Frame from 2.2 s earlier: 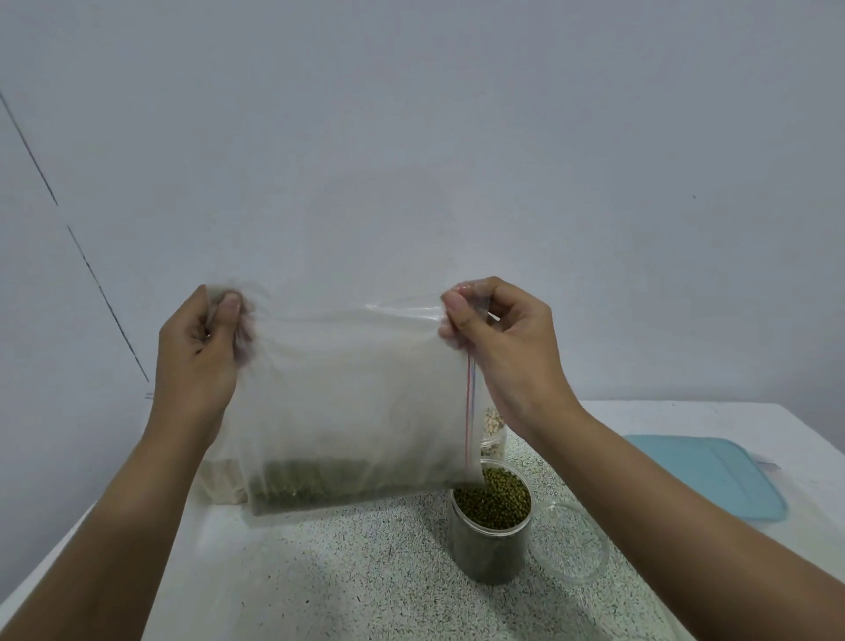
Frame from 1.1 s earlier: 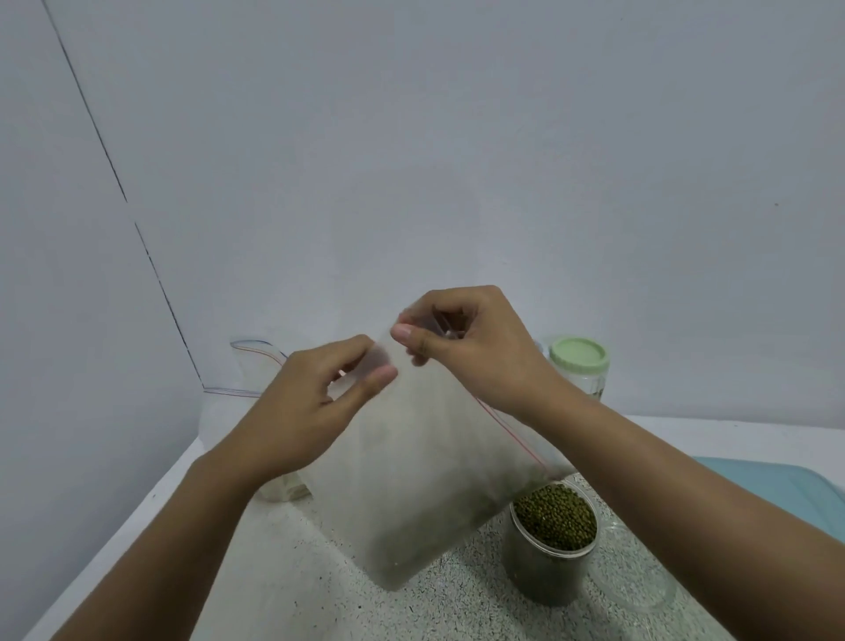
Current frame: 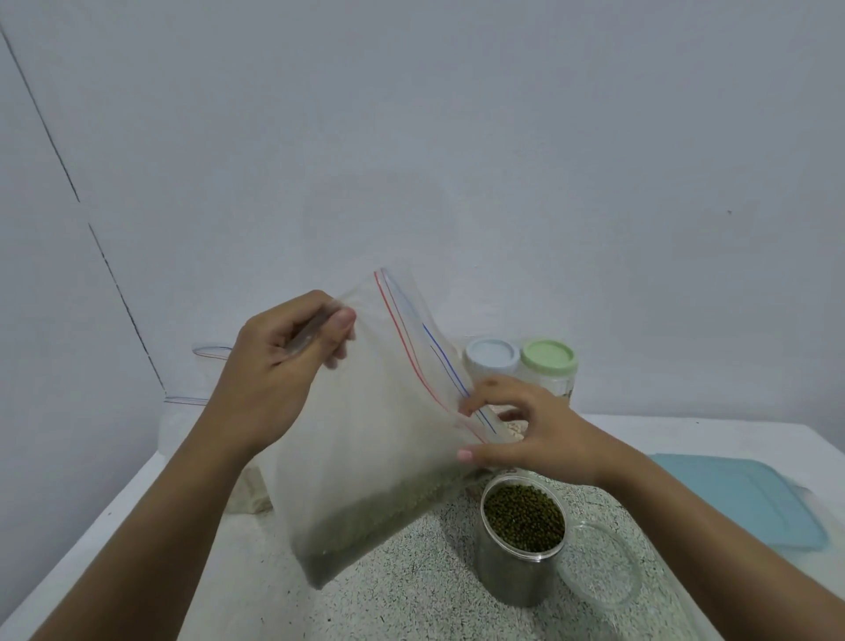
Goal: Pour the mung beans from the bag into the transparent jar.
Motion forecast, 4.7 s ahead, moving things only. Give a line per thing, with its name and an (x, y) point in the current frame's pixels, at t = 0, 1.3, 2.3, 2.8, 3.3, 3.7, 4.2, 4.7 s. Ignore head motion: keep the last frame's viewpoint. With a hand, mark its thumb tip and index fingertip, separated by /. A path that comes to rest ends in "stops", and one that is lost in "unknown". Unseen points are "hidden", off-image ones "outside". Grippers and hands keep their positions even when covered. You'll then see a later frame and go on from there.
zip bag of mung beans: (374, 430) (246, 457) (231, 528) (234, 541) (236, 536) (234, 532) (265, 577) (267, 561)
left hand: (349, 313)/(348, 346) (66, 422)/(96, 438) (147, 453)/(175, 419) (208, 457)/(200, 457) (142, 456)/(144, 462) (110, 451)/(119, 471) (170, 510)/(165, 506) (182, 479)/(175, 490)
right hand: (459, 455)/(458, 421) (345, 381)/(341, 382) (266, 435)/(266, 431) (217, 461)/(226, 459) (252, 450)/(253, 444) (277, 452)/(285, 455) (302, 499)/(304, 492) (325, 479)/(327, 474)

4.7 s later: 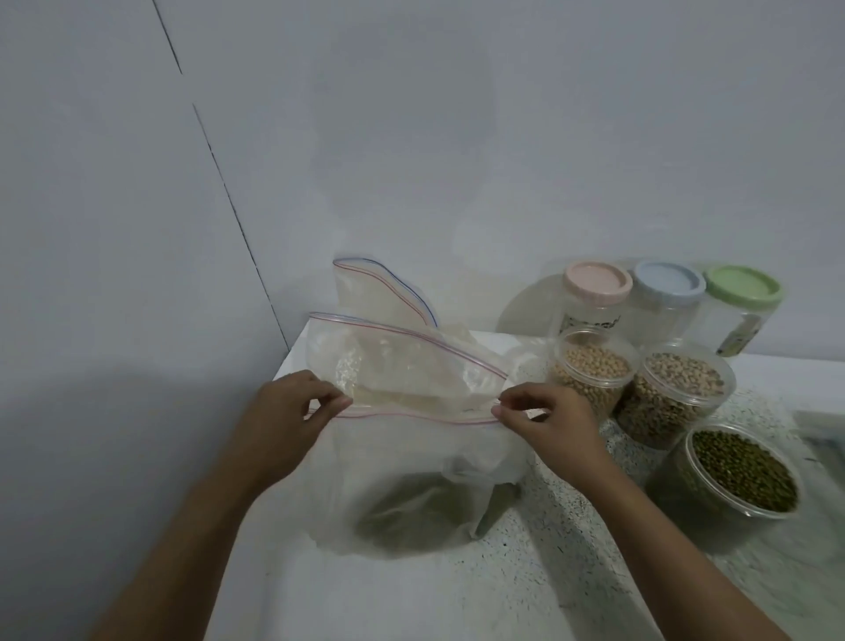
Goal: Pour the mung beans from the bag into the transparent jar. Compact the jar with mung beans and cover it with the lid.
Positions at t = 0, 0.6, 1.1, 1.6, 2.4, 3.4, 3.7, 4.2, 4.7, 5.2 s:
zip bag of mung beans: (412, 478) (353, 470) stops
clear jar of mung beans: (725, 486) (725, 486) (758, 487) (732, 484) (705, 486) (710, 491) (711, 495) (724, 492) stops
clear round lid: (808, 562) (796, 518) (790, 495) (819, 466) (764, 462) (761, 472) (757, 476) (773, 468) (769, 473) (775, 471)
left hand: (351, 400)/(344, 411) (649, 407)/(656, 408) outside/(764, 410) (829, 527)/(718, 424) (757, 529)/(697, 421) (753, 533)/(708, 442) (768, 536)/(712, 450) (784, 531)/(702, 444) (779, 530)/(699, 434) (771, 532)/(701, 443)
right hand: (495, 410)/(498, 405) (718, 401)/(716, 389) (788, 510)/(766, 443) (809, 459)/(830, 461) (743, 502)/(714, 419) (739, 505)/(694, 412) (774, 528)/(692, 451) (716, 452)/(730, 412) (733, 500)/(679, 421) (733, 467)/(722, 407)

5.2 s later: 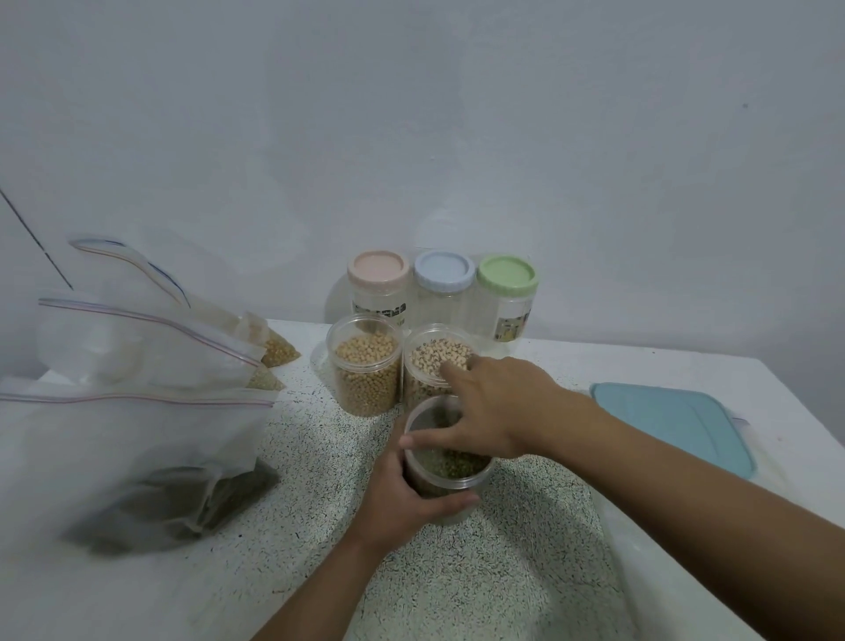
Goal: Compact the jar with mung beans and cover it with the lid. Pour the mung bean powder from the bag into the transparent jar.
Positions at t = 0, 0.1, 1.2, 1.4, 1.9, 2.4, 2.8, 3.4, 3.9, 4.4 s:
clear jar of mung beans: (445, 465) (445, 466) (442, 466) (441, 468) (447, 468) (469, 463) (535, 395) (521, 382) (518, 389) (518, 389)
clear round lid: (448, 443) (448, 443) (444, 444) (445, 444) (452, 441) (473, 436) (543, 369) (526, 361) stops
left hand: (471, 500)/(436, 421) (468, 500)/(437, 418) (475, 501)/(434, 407) (469, 499)/(441, 405) (434, 448)/(431, 415) (446, 411)/(461, 409) (513, 358)/(522, 363) (507, 366)/(511, 365) (511, 304)/(516, 317) (516, 257)/(502, 250)
right hand: (405, 440)/(447, 386) (421, 469)/(401, 401) (411, 472)/(399, 423) (406, 467)/(403, 411) (451, 420)/(453, 409) (485, 409)/(473, 411) (554, 349)/(537, 352) (538, 344)/(525, 348) (553, 290)/(558, 288) (495, 294)/(520, 260)

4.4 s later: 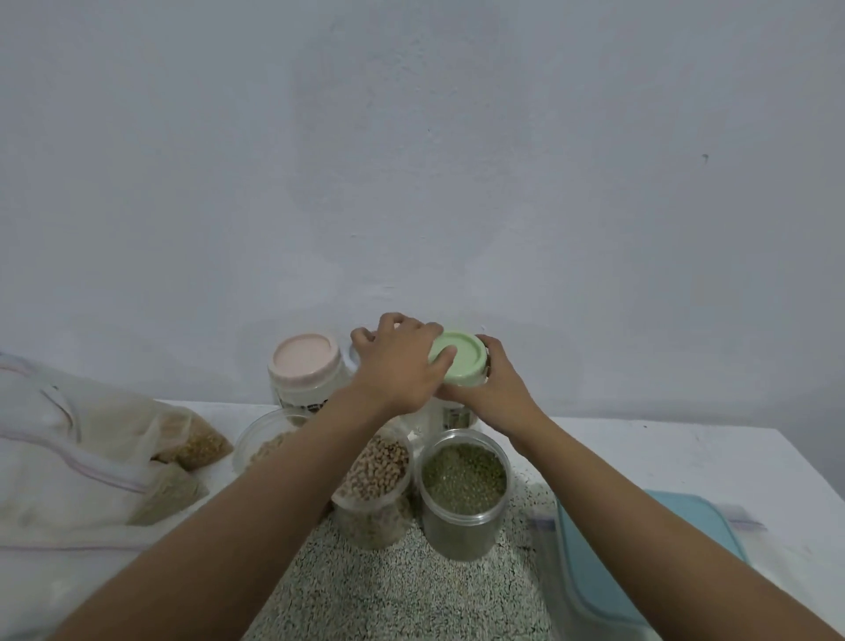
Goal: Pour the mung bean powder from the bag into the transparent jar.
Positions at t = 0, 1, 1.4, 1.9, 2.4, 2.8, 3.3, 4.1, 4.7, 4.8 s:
tall clear labelled jar: (453, 400) (331, 426) (227, 566) (269, 624) (292, 608) (294, 603) (296, 601) (302, 600) (300, 575) (302, 578)
green screw lid: (456, 355) (311, 356) (223, 490) (262, 559) (252, 561) (263, 541) (252, 555) (224, 575) (273, 521) (343, 539)
left hand: (453, 341)/(444, 328) (271, 312)/(306, 312) (138, 471)/(229, 422) outside/(264, 514) (294, 638)/(304, 539) (294, 632)/(306, 537) (294, 634)/(310, 554) outside/(307, 515) (300, 640)/(307, 529) outside/(306, 531)
right hand: (429, 387)/(463, 340) (257, 447)/(322, 316) (156, 593)/(209, 420) outside/(260, 490) (172, 602)/(195, 564) (175, 574)/(232, 508) (162, 611)/(205, 541) outside/(161, 578) (212, 545)/(233, 472) (295, 537)/(312, 475)

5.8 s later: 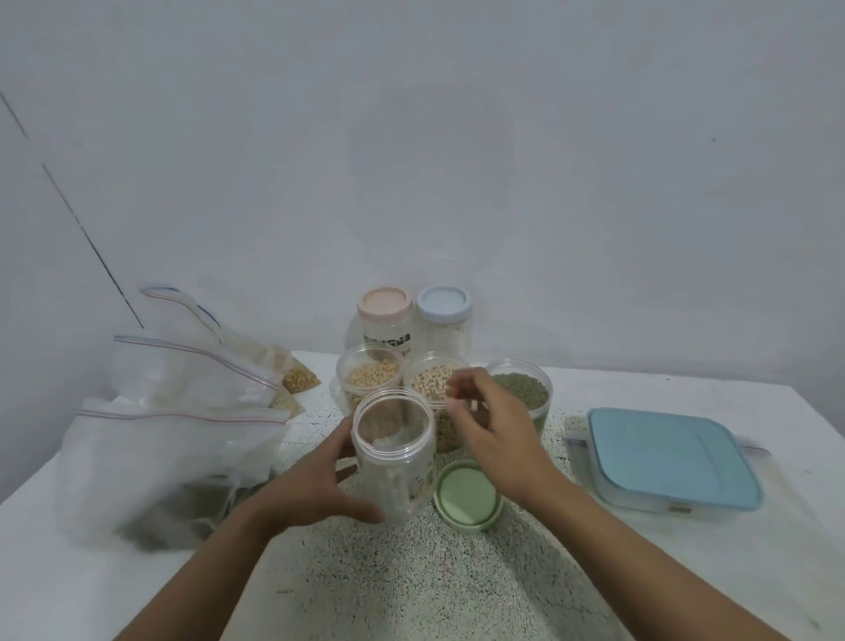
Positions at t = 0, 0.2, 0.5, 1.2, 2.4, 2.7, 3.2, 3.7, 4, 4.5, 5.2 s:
zip bag of mung beans: (174, 476) (174, 476) (174, 476) (146, 488) (94, 402) (179, 465) (213, 494) (200, 469) (196, 477) (206, 473) (241, 407)
left hand: (385, 518)/(379, 412) (318, 455)/(332, 416) (180, 396)/(189, 389) (166, 423)/(184, 414) (152, 272)/(167, 311) (226, 369)/(219, 393) (227, 406)/(244, 428) (130, 390)/(125, 415) (180, 401)/(152, 428) (231, 371)/(254, 364) (201, 329)/(200, 338)
right hand: (447, 401)/(443, 387) (386, 354)/(382, 353) (233, 374)/(243, 375) (185, 430)/(198, 406) (199, 291)/(219, 294) (223, 350)/(237, 373) (246, 406)/(257, 419) (292, 415)/(278, 391) (203, 361)/(239, 392) (235, 352)/(232, 369) (246, 282)/(255, 304)

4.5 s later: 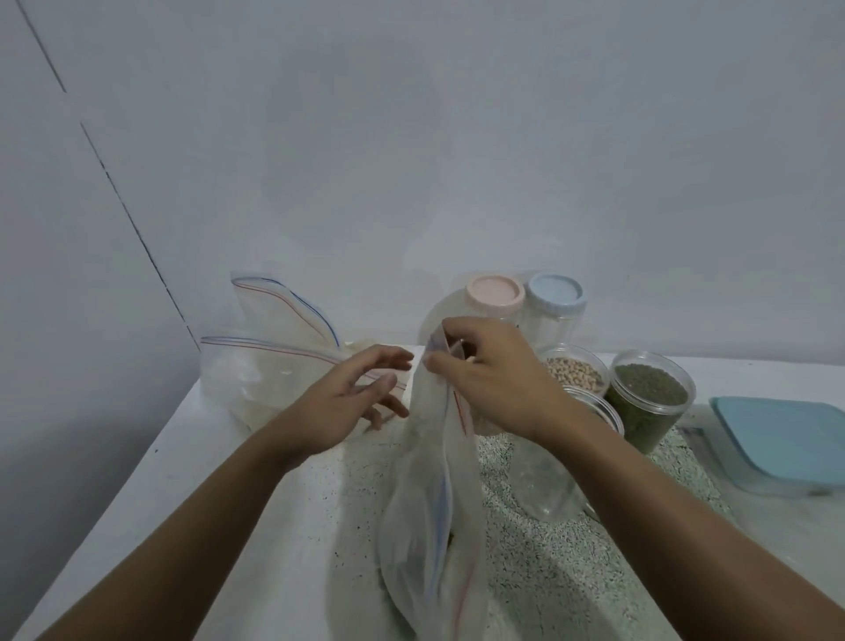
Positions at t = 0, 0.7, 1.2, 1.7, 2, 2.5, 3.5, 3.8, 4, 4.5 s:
zip bag of mung beans: (433, 496) (497, 422) (505, 413) (488, 414) (465, 416) (455, 393) (508, 236) (533, 248) (542, 250) (562, 246)
left hand: (394, 374)/(415, 365) (399, 329)/(397, 340) (377, 363)/(369, 369) (361, 388)/(359, 396) (321, 367)/(344, 365) (276, 325)/(297, 327) (316, 44)/(341, 64) (348, 37)/(378, 55) (370, 28)/(400, 51) (424, 3)/(444, 36)
right hand: (428, 354)/(437, 374) (502, 277)/(502, 303) (527, 285)/(521, 311) (533, 295)/(530, 315) (525, 299)/(528, 315) (540, 271)/(537, 291) (690, 108)/(712, 125) (736, 138)/(739, 163) (744, 160)/(742, 180) (762, 184)/(748, 191)

